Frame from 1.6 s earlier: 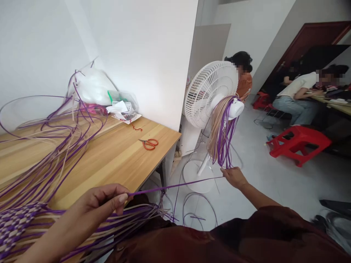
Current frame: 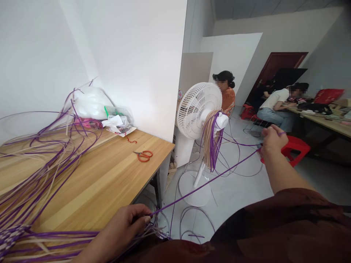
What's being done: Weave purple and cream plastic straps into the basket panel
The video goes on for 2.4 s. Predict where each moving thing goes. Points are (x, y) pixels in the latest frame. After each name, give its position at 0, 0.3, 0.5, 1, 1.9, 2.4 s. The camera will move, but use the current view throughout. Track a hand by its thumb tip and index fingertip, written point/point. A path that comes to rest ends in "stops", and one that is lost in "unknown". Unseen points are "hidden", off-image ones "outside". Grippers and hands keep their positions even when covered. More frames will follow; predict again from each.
long purple plastic strap: (207, 183) (239, 208) (219, 236) (212, 202) (212, 204) (200, 196)
left hand: (152, 216)/(152, 224) (153, 226)/(152, 238) (153, 232)/(154, 240) (153, 237)/(155, 246) stops
right hand: (272, 128)/(274, 126) (255, 165)/(252, 169) (236, 185)/(240, 195) (228, 172)/(228, 174) (224, 152)/(222, 153) (216, 149)/(216, 150)

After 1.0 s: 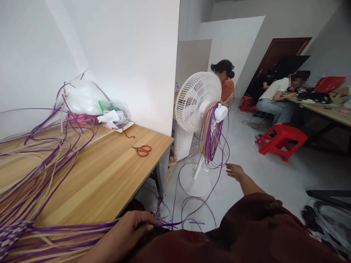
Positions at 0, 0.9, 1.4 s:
long purple plastic strap: (211, 192) (211, 194) (200, 186)
right hand: (227, 163)/(227, 165) (223, 144)/(221, 145) (215, 141)/(215, 143)

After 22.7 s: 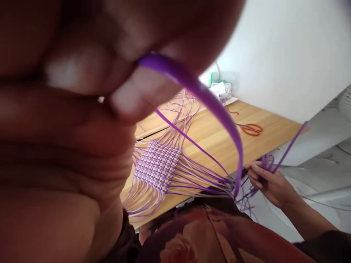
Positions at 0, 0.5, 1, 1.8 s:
long purple plastic strap: (244, 186) (229, 208) (234, 167) (223, 176)
right hand: (253, 171)/(249, 173) (223, 171)/(224, 167) (209, 184)/(210, 169) (211, 188)/(207, 171)

